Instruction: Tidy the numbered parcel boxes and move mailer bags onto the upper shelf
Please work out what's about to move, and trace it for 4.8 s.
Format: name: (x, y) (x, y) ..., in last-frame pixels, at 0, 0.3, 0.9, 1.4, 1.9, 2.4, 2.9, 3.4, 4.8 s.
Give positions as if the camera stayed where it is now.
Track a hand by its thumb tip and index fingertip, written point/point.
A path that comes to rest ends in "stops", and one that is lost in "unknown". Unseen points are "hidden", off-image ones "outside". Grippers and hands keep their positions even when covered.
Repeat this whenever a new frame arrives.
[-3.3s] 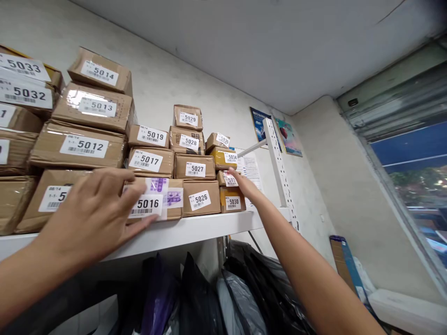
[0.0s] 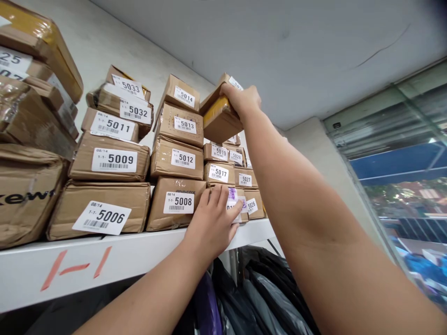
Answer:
yellow box 5034 with flat brown box 5035: (222, 114) (219, 114) (209, 122) (208, 120) (207, 127) (212, 129) (212, 129) hidden hidden
bunch of white, gray and black mailer bags: (269, 296) (269, 296) (269, 296) (269, 296) (269, 296) (269, 296) (269, 296) outside (308, 331)
left hand: (239, 222)/(243, 199) (239, 223)/(243, 200) (239, 221)/(235, 206) (239, 221)/(231, 210) (240, 222)/(231, 207) (238, 223)/(242, 200) outside outside outside
right hand: (223, 90)/(240, 92) (218, 93)/(234, 95) (202, 115)/(223, 113) (204, 116)/(221, 116) (204, 107)/(224, 111) (262, 144)/(262, 143) outside outside outside

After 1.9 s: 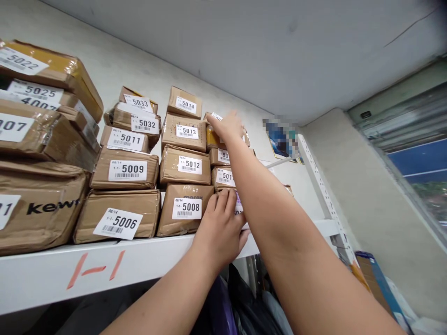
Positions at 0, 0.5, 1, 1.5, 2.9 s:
bunch of white, gray and black mailer bags: (275, 307) (275, 307) (275, 307) outside (395, 334)
left hand: (250, 228)/(241, 212) (248, 229)/(252, 204) outside outside outside
right hand: (209, 113)/(229, 115) (271, 144)/(271, 143) outside outside outside

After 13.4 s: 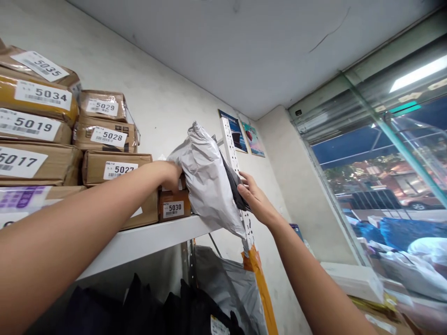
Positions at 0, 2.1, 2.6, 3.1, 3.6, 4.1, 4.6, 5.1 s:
small brown box 5031: (171, 184) outside outside outside outside stops
small yellow-brown box 5030: (174, 206) (174, 206) (174, 206) (174, 206) (186, 203) (195, 197) (197, 203) (104, 33)
bunch of white, gray and black mailer bags: (210, 181) hidden hidden (209, 174) (205, 173) (214, 173) (215, 175) (211, 175)
left hand: (175, 194)/(179, 179) outside outside (33, 25)/outside (187, 213)/(184, 199) (200, 206)/(190, 189) (197, 226)/(194, 191) (114, 61)/outside

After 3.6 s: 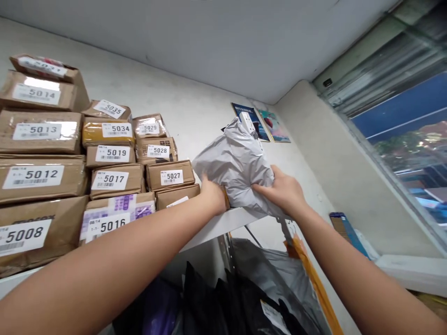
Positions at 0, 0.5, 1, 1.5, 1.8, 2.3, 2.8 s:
small yellow-brown box 5030: (225, 198) (232, 193) (236, 197) (150, 73) (150, 98) (149, 104) (157, 108)
bunch of white, gray and black mailer bags: (237, 169) (246, 169) (247, 170) (243, 171) stops
left hand: (229, 207)/(222, 195) (238, 200)/(225, 186) (241, 217)/(231, 187) (160, 93)/(139, 45) (164, 107)/(156, 82) (158, 111)/(149, 94) (171, 115)/(153, 103)

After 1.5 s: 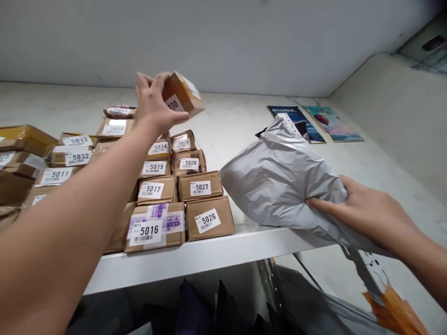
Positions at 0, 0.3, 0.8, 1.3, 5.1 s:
small yellow-brown box 5030: (181, 97) (184, 117) (184, 122) (190, 124) hidden
bunch of white, gray and black mailer bags: (283, 181) (284, 183) (280, 181) (280, 182) (259, 181)
left hand: (188, 111)/(172, 77) (195, 123)/(188, 102) (191, 127)/(184, 114) (202, 128)/(187, 120) outside
right hand: (312, 194)/(324, 188) (311, 196)/(323, 188) (313, 198)/(323, 190) (313, 197)/(322, 189) (335, 183)/(311, 208)

